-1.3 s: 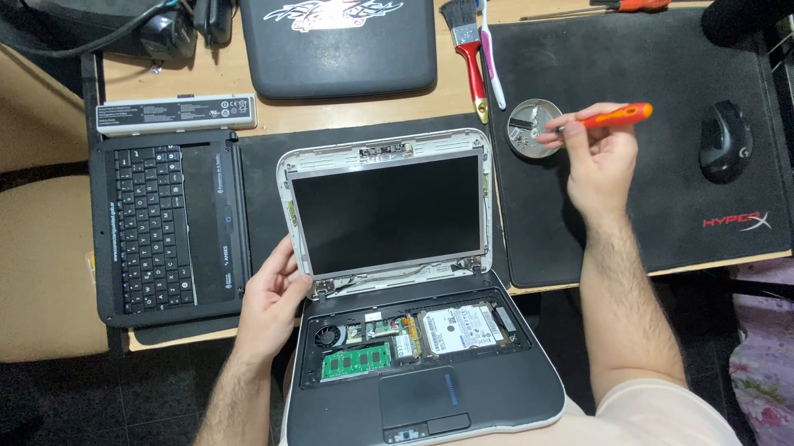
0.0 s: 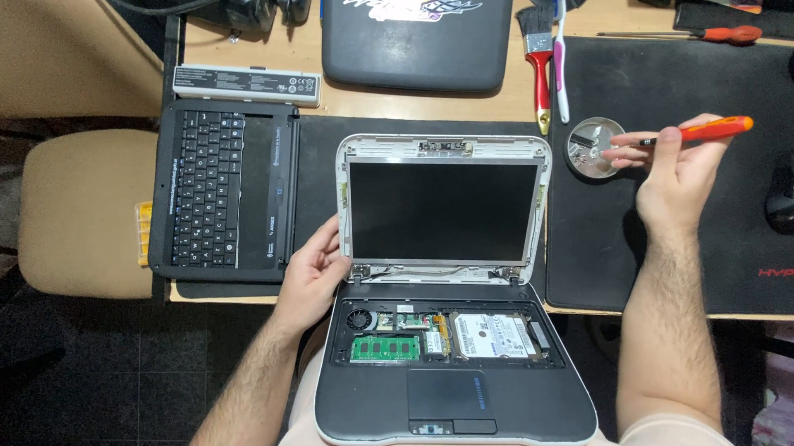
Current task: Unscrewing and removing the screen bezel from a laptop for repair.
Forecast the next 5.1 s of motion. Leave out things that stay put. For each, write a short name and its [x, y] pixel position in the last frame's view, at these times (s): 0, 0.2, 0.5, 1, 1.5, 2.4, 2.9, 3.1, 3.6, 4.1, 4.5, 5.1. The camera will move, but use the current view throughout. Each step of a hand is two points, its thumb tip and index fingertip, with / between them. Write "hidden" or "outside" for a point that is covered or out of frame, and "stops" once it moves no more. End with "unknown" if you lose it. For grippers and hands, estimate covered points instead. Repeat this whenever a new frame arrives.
orange-handled screwdriver: [695, 133] [689, 139] [592, 189] [563, 219] [572, 207] stops
partly disassembled laptop: [440, 287] [439, 292] [434, 293] [440, 292] [438, 294] [438, 304] stops
LCD screen panel: [440, 212] [439, 213] [433, 212] [439, 212] [439, 213] [436, 228] [439, 233] [441, 232] [439, 233] [438, 232] stops
left hand: [349, 258]/[354, 209] [349, 252]/[345, 202] [333, 244]/[335, 202] [333, 228]/[330, 181] [332, 239]/[334, 195] [336, 249]/[338, 205] [357, 212]/[357, 183] [391, 206]/[384, 180] [404, 192]/[384, 183] [394, 184]/[364, 181] [375, 178]/[355, 185] [362, 185]/[364, 185]
right hand: [672, 126]/[682, 132] [670, 127]/[678, 134] [568, 201]/[602, 148] [552, 229]/[559, 182] [498, 331]/[521, 231] [517, 272]/[534, 220] [512, 246]/[523, 197] [488, 218]/[494, 187] [474, 197]/[496, 187] [486, 185]/[516, 189] [506, 229]/[522, 206] [525, 227]/[523, 203]

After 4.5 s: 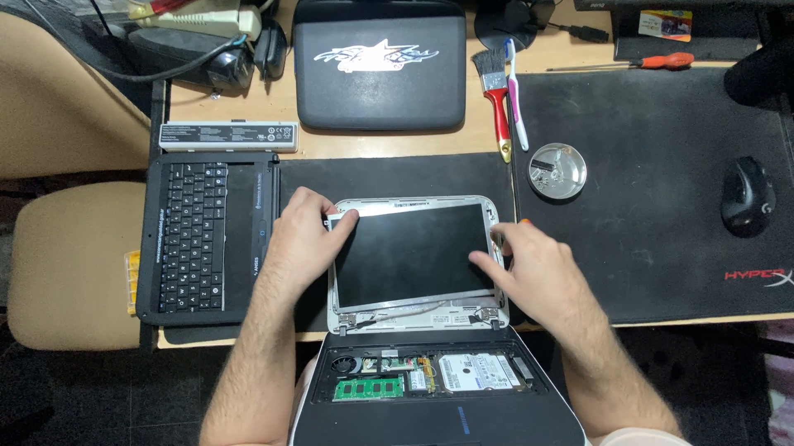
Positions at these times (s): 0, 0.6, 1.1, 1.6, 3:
partly disassembled laptop: [422, 334] [422, 334] [422, 334] [421, 331] [411, 256]
LCD screen panel: [412, 255] [410, 259] [411, 262] [413, 264] [408, 188]
left hand: [352, 213]/[334, 221] [340, 220]/[343, 220] [342, 219]/[345, 221] [339, 234]/[333, 217] [313, 215]/[299, 177]
right hand: [478, 252]/[492, 228] [496, 248]/[493, 226] [495, 253]/[494, 219] [500, 259]/[499, 234] [500, 214]/[523, 175]

